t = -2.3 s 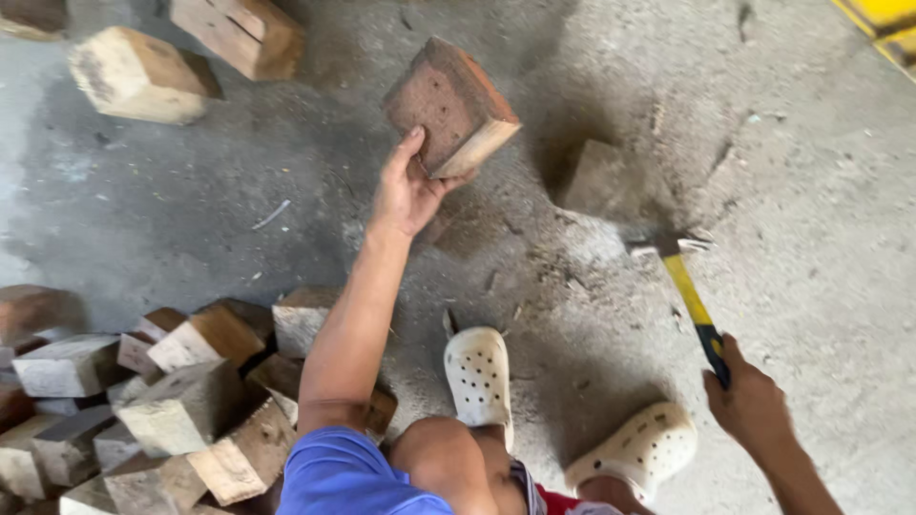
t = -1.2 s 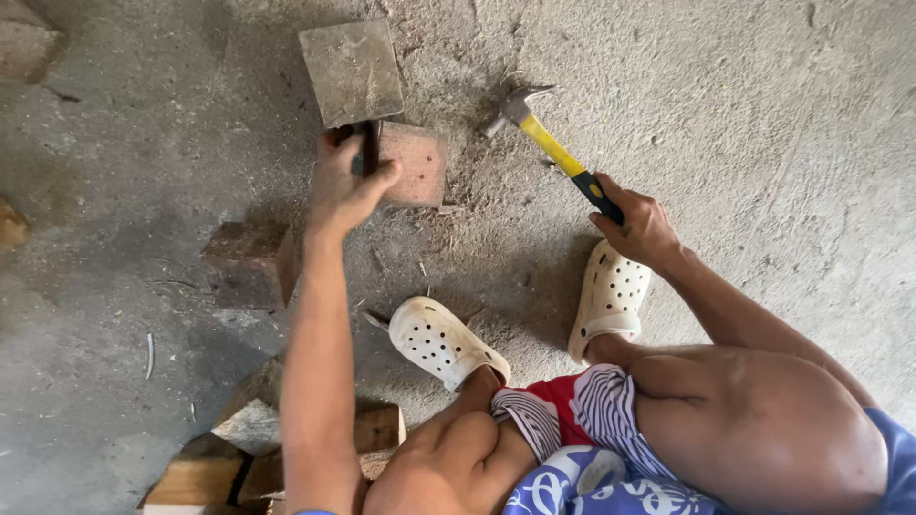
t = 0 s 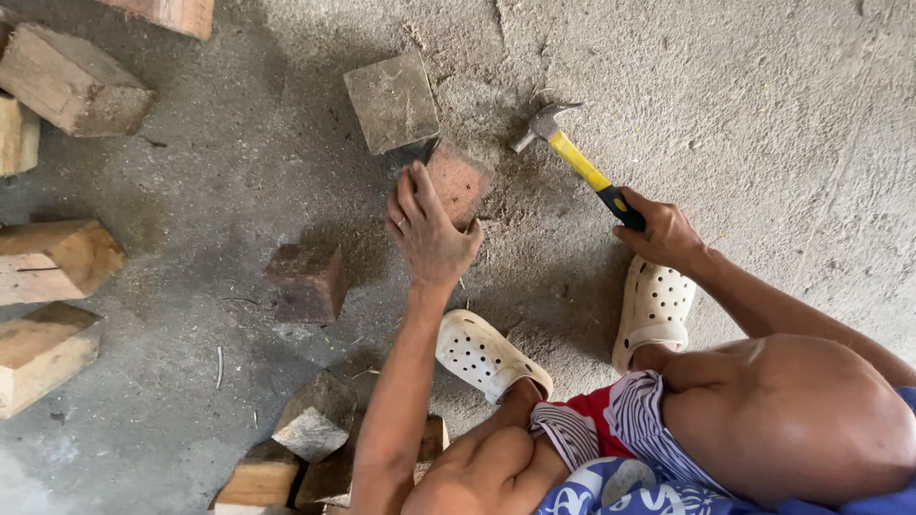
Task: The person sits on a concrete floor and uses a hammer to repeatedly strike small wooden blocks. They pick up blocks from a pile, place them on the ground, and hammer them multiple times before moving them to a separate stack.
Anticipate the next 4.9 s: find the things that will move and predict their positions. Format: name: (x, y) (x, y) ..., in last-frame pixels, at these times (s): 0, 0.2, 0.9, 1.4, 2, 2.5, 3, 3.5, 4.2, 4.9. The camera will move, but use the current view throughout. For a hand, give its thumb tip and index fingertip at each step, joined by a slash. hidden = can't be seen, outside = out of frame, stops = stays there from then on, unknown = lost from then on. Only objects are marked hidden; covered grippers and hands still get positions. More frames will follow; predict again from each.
reddish-brown wooden block: (455, 185) (452, 195) (447, 174) (457, 190) (442, 225) (435, 198) (421, 154) (422, 138) (423, 150) (426, 150)
claw hammer with yellow and black handle: (581, 164) (579, 168) (575, 154) (572, 197) (570, 195) (442, 131) (518, 177) (483, 198) (494, 182) (481, 179)
gray square wooden block: (391, 102) (391, 102) (391, 102) (391, 102) (391, 102) (353, 117) (293, 101) (293, 101) (293, 101) hidden
left hand: (477, 218)/(415, 169) (472, 233)/(405, 190) (462, 212)/(393, 158) (445, 214)/(427, 184) (451, 267)/(385, 217) (451, 230)/(397, 189) (445, 183)/(376, 156) (459, 171)/(386, 149) (457, 175)/(383, 151) (467, 178)/(388, 167)
right hand: (620, 230)/(617, 195) (619, 238)/(617, 200) (602, 186)/(585, 144) (572, 225)/(580, 185) (571, 223)/(574, 194) (467, 156)/(456, 127) (518, 196)/(514, 188) (486, 227)/(493, 202) (496, 196)/(502, 197) (486, 203)/(487, 202)

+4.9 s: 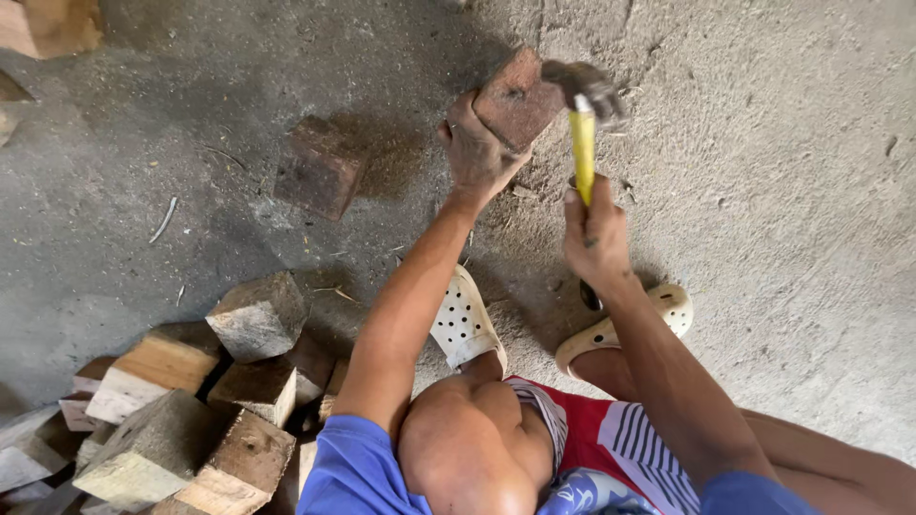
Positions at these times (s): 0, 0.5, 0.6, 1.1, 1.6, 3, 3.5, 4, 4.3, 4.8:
reddish-brown wooden block: (518, 99) (519, 97) (524, 99) (524, 95) (527, 93) (515, 94) (516, 103) (533, 101) (531, 104) (548, 86)
claw hammer with yellow and black handle: (584, 163) (583, 170) (613, 165) (610, 165) (593, 147) (591, 181) (684, 166) (603, 189) (595, 163) (657, 165)
left hand: (533, 149)/(476, 93) (537, 142)/(473, 94) (537, 144)/(477, 95) (542, 143)/(474, 94) (549, 145)/(481, 94) (546, 140)/(469, 105) (544, 147)/(478, 115) (489, 128)/(528, 26) (487, 127)/(518, 42) (548, 131)/(595, 56)
right hand: (575, 189)/(573, 188) (573, 192)/(574, 191) (593, 194)/(593, 182) (586, 193)/(587, 187) (592, 183)/(597, 177) (582, 205)/(563, 228) (659, 187)/(632, 202) (593, 212)/(588, 225) (591, 190)/(586, 204) (646, 196)/(630, 199)

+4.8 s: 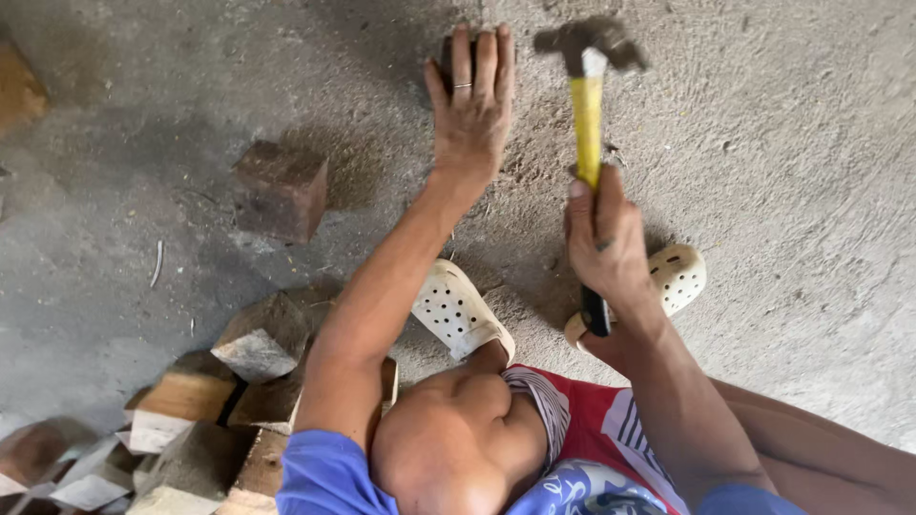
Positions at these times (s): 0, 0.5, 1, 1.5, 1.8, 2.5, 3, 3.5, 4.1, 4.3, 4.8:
reddish-brown wooden block: (472, 69) (495, 88) (492, 92) (495, 84) (499, 64) (484, 62) (495, 49) (511, 45) stops
claw hammer with yellow and black handle: (588, 140) (579, 140) (605, 132) (653, 108) (565, 151) (628, 115) (539, 26) (548, 62) (481, 8) (547, 50) (556, 49)
left hand: (491, 113)/(508, 26) (455, 110)/(503, 29) (455, 98)/(502, 29) (465, 94)/(504, 24) (509, 87)/(504, 13) (515, 95)/(423, 65) (530, 90)/(434, 61) (541, 86)/(446, 51) (545, 89)/(446, 55) (545, 86)/(448, 54) (544, 93)/(445, 57)
right hand: (579, 179)/(569, 182) (578, 180)/(577, 188) (601, 178)/(590, 187) (627, 166)/(618, 167) (567, 196)/(565, 203) (581, 175)/(582, 148) (544, 104)/(557, 85) (581, 83)/(621, 59) (516, 59)/(571, 32) (589, 86)/(630, 72) (589, 87)/(626, 85)

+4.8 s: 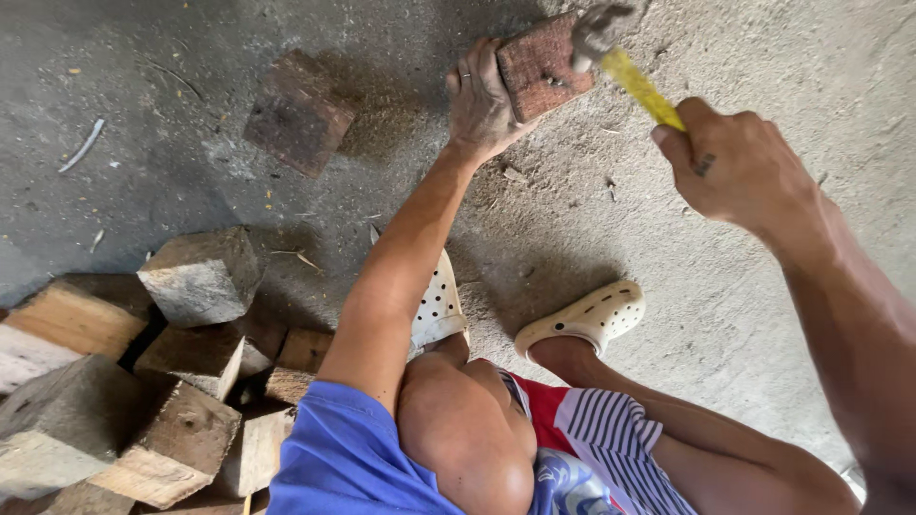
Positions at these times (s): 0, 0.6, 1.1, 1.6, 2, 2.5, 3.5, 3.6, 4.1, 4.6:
reddish-brown wooden block: (545, 67) (537, 72) (544, 73) (536, 76) (534, 70) (541, 66) (551, 56) (559, 38) (563, 28) (564, 30)
claw hammer with yellow and black handle: (647, 94) (662, 174) (621, 204) (583, 197) (577, 182) (641, 228) (652, 239) (608, 155) (614, 155) (609, 144)
left hand: (540, 123)/(496, 42) (538, 124)/(491, 47) (537, 122)/(511, 52) (529, 125)/(512, 53) (530, 118)/(506, 45) (534, 116)/(498, 41) (548, 109)/(503, 30) (556, 101)/(509, 24) (565, 98)/(511, 18) (566, 87)/(512, 11)
right hand: (661, 135)/(677, 148) (628, 201)/(615, 197) (598, 218)/(614, 211) (573, 205)/(573, 205) (562, 201)/(563, 208) (583, 187)/(584, 185) (614, 201)/(636, 200) (598, 179)/(606, 181) (606, 170)/(619, 171) (597, 167)/(597, 165)

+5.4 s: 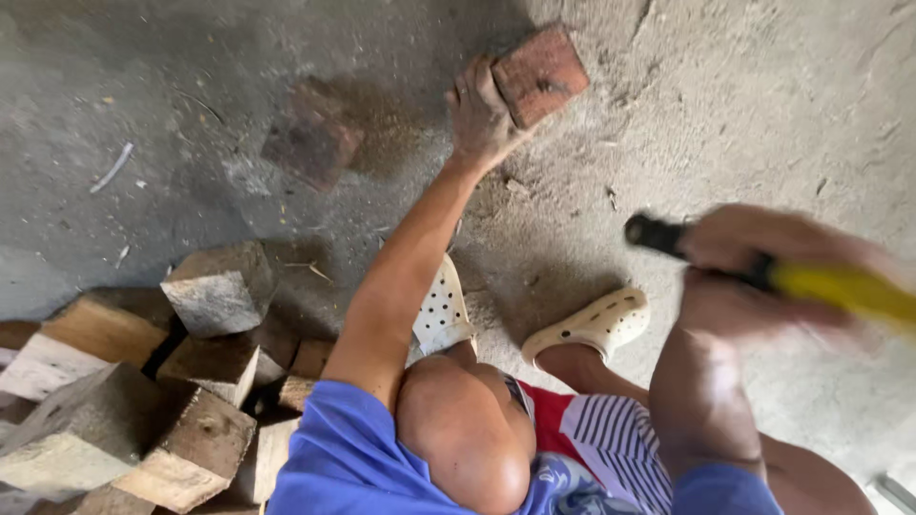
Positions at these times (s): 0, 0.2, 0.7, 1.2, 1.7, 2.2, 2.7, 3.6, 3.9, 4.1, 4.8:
reddish-brown wooden block: (540, 76) (540, 80) (538, 71) (541, 90) (543, 63) (540, 93) (550, 100) (541, 82) (549, 56) (546, 81) (552, 118)
claw hammer with yellow and black handle: (837, 289) (580, 174) (812, 347) (852, 286) (864, 233) (827, 245) (672, 185) (837, 413) (608, 191) (599, 227) (586, 236)
left hand: (541, 125)/(491, 59) (544, 131)/(490, 64) (544, 129)/(490, 65) (539, 130)/(494, 67) (538, 127)/(493, 59) (535, 138)/(495, 66) (546, 133)/(504, 64) (531, 124)/(495, 57) (538, 123)/(496, 60) (534, 135)/(495, 58) (554, 170)/(523, 87)
right hand: (782, 303)/(725, 265) (584, 189)/(576, 206) (629, 205)/(614, 213) (674, 223)/(646, 233) (799, 261)/(752, 254) (692, 237)/(654, 253) (634, 224)/(621, 230) (598, 240)/(603, 241) (565, 216)/(570, 231) (558, 250)/(567, 254) (555, 249)/(566, 249)

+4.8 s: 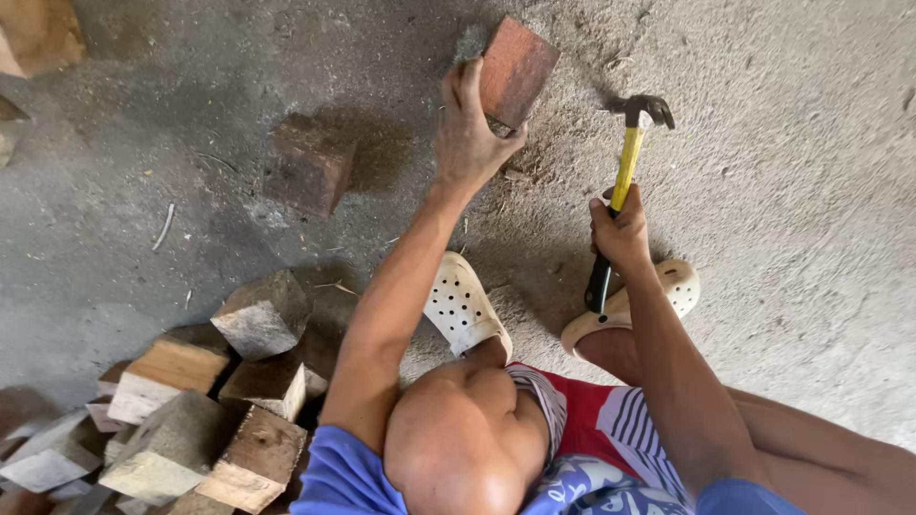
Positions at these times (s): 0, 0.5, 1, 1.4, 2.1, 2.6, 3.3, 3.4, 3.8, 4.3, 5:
reddish-brown wooden block: (515, 73) (507, 68) (493, 68) (502, 64) (511, 64) (507, 39) (515, 73) (515, 68) (503, 68) (503, 80) (495, 57)
claw hammer with yellow and black handle: (625, 175) (624, 170) (631, 160) (729, 244) (575, 126) (578, 66) (758, 178) (588, 127) (822, 196) (691, 201) (639, 142)
left hand: (539, 125)/(476, 57) (459, 90)/(483, 83) (523, 116)/(435, 48) (522, 106)/(441, 55) (529, 108)/(451, 50) (530, 112)/(456, 55) (536, 116)/(461, 63) (536, 120)/(460, 64) (536, 104)/(445, 78) (533, 108)/(448, 82) (533, 113)/(459, 60)
right hand: (592, 202)/(609, 196) (593, 198)/(608, 193) (609, 183)/(611, 189) (642, 213)/(622, 180) (579, 150)/(578, 153) (577, 126)/(579, 128) (671, 196)/(630, 180) (566, 153)/(568, 158) (754, 223)/(689, 197) (664, 229)/(635, 195) (620, 167)/(622, 189)

